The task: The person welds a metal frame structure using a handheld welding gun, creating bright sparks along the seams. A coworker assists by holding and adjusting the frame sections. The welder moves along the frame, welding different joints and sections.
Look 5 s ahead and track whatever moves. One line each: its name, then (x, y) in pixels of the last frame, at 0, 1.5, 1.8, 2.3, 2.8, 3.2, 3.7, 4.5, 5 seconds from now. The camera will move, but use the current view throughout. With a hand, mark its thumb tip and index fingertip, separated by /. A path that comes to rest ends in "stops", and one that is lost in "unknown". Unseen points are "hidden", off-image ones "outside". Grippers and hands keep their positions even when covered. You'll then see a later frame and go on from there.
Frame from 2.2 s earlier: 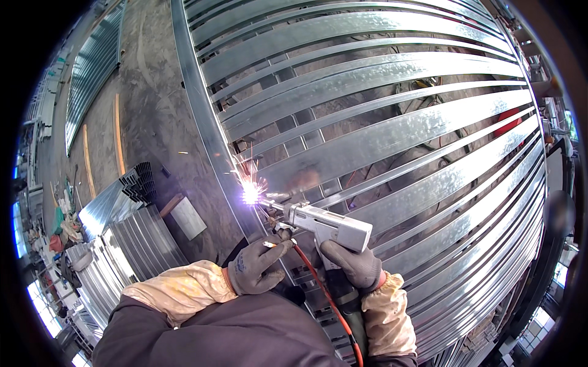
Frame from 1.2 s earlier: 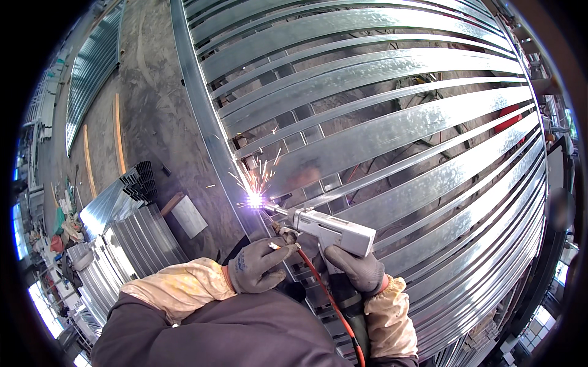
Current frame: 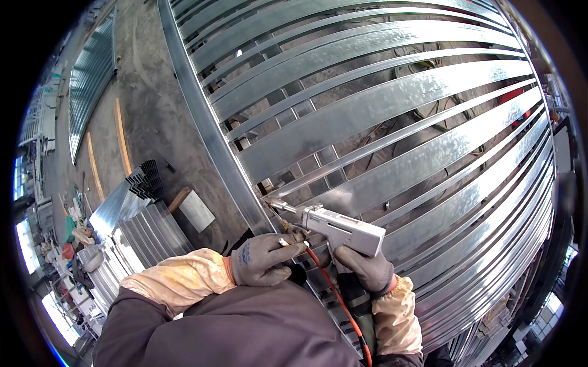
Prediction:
silver handheld welding gun with hose: (344, 230) (340, 232) (340, 234) (343, 238) (346, 248) (346, 248) (345, 250) (347, 256) (349, 260)
cigarette: (284, 242) (283, 244) (284, 246) (287, 250) (292, 258) (292, 260) (293, 262) (297, 268) (298, 271)
left hand: (283, 270)/(304, 246) (282, 273)/(301, 249) (283, 274)/(303, 252) (286, 278)/(306, 255) (292, 288)/(310, 265) (290, 292)/(309, 265) (290, 294)/(311, 267) (295, 301)/(312, 272) (297, 304)/(315, 275)
right hand: (338, 249)/(330, 238) (336, 249)/(329, 240) (337, 252)/(330, 241) (341, 257)/(330, 241) (342, 266)/(332, 259) (344, 266)/(333, 258) (342, 269)/(331, 257) (344, 274)/(335, 261) (346, 276)/(336, 267)

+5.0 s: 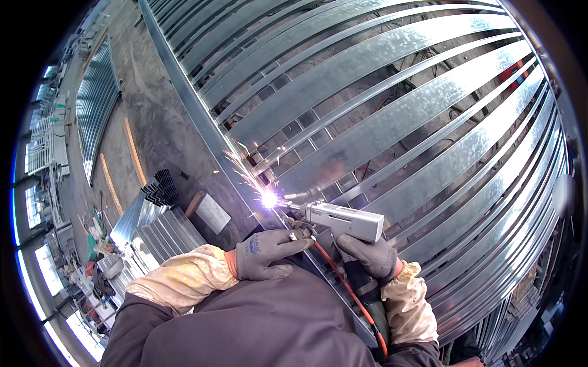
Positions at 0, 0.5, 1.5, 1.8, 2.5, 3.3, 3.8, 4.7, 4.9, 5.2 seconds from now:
silver handheld welding gun with hose: (345, 221) (347, 225) (350, 233) (350, 234) (354, 241) (357, 247) (356, 245) (332, 188) (325, 187) (323, 186)
cigarette: (293, 237) (296, 241) (300, 248) (301, 249) (304, 253) (307, 255) (307, 253) (277, 210) stops
left hand: (293, 272)/(311, 241) (293, 276)/(313, 245) (294, 281)/(316, 254) (291, 281)/(318, 256) (296, 286)/(319, 260) (296, 286)/(320, 263) (294, 285)/(320, 262) (280, 239)/(295, 210) (277, 239)/(291, 212) (276, 239)/(290, 210)
right hand: (342, 237)/(333, 231) (344, 242)/(338, 241) (347, 249)/(337, 244) (348, 251)/(338, 248) (350, 258)/(343, 258) (351, 265)/(342, 253) (351, 264)/(344, 250) (324, 210)/(315, 199) (319, 207)/(311, 199) (318, 207)/(312, 210)

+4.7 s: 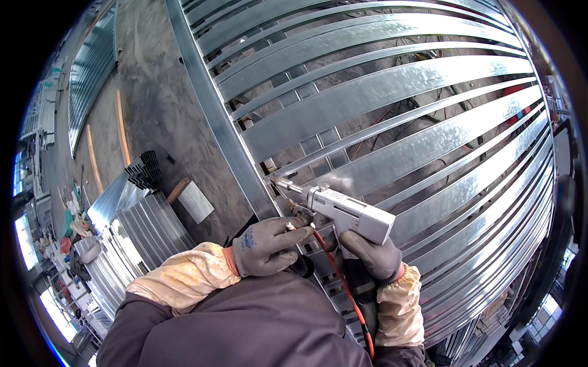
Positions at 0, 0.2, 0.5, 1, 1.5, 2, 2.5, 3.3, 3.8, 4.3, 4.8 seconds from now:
silver handheld welding gun with hose: (352, 213) (345, 211) (344, 210) (345, 211) (344, 211) (359, 213) (483, 278) outside hidden outside hidden
cigarette: (291, 227) (287, 225) (286, 225) (287, 226) (286, 225) (286, 230) outside hidden hidden hidden hidden
left hand: (291, 255)/(312, 229) (286, 254)/(304, 229) (286, 253)/(304, 227) (285, 255)/(304, 230) (285, 255)/(305, 230) (284, 261)/(305, 234) outside outside outside outside (249, 257)/(250, 232)
right hand: (344, 234)/(332, 220) (339, 230)/(328, 219) (337, 230)/(328, 231) (338, 231)/(329, 224) (338, 230)/(329, 225) (355, 233)/(345, 212) (472, 298)/(453, 290) unknown

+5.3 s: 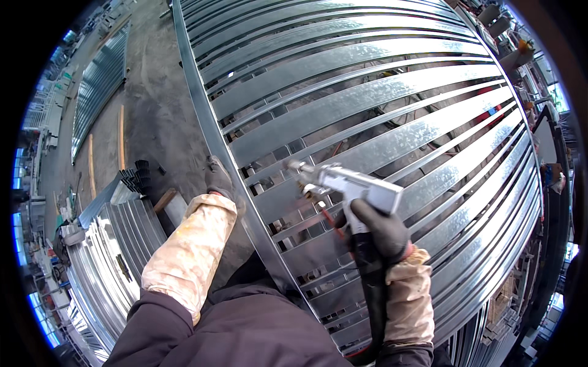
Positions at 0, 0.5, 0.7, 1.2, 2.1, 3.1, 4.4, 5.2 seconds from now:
silver handheld welding gun with hose: (359, 188) (315, 191) (311, 190) (309, 191) (310, 192) (312, 195) (319, 210) (321, 213)
right hand: (353, 203)/(344, 206) (311, 204)/(305, 218) (308, 203)/(300, 216) (307, 203)/(299, 207) (307, 205)/(300, 206) (308, 208)/(300, 211) (319, 224)/(312, 233) (321, 225)/(314, 228)

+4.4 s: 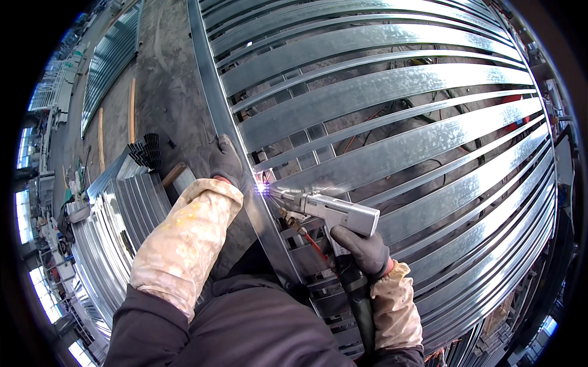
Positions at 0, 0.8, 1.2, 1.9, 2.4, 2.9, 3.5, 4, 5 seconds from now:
silver handheld welding gun with hose: (339, 213) (342, 216) (342, 221) (346, 227) (345, 230) (345, 233) (347, 238) (349, 243) (353, 250)
right hand: (337, 229)/(328, 238) (340, 232)/(330, 233) (339, 236)/(330, 243) (343, 244)/(334, 257) (341, 250)/(330, 244) (341, 253)/(331, 252) (344, 257)/(334, 257) (344, 260)/(333, 255) (348, 265)/(337, 263)

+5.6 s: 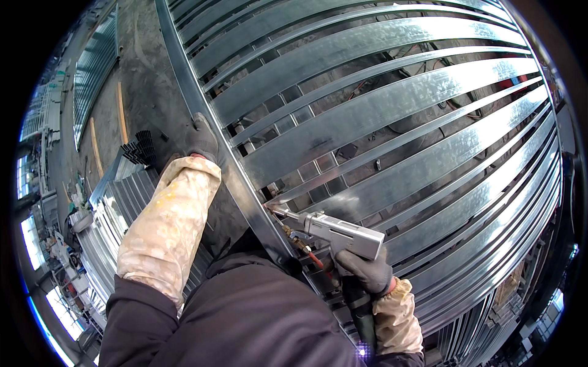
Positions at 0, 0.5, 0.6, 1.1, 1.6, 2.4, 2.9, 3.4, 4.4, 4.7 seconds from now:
right hand: (342, 252)/(331, 243) (341, 253)/(333, 245) (341, 252)/(333, 246) (342, 252)/(333, 240) (341, 255)/(333, 241) (345, 258)/(336, 254) (347, 260)/(338, 250) (342, 254)/(331, 251) (341, 251)/(334, 258) (341, 251)/(334, 255)

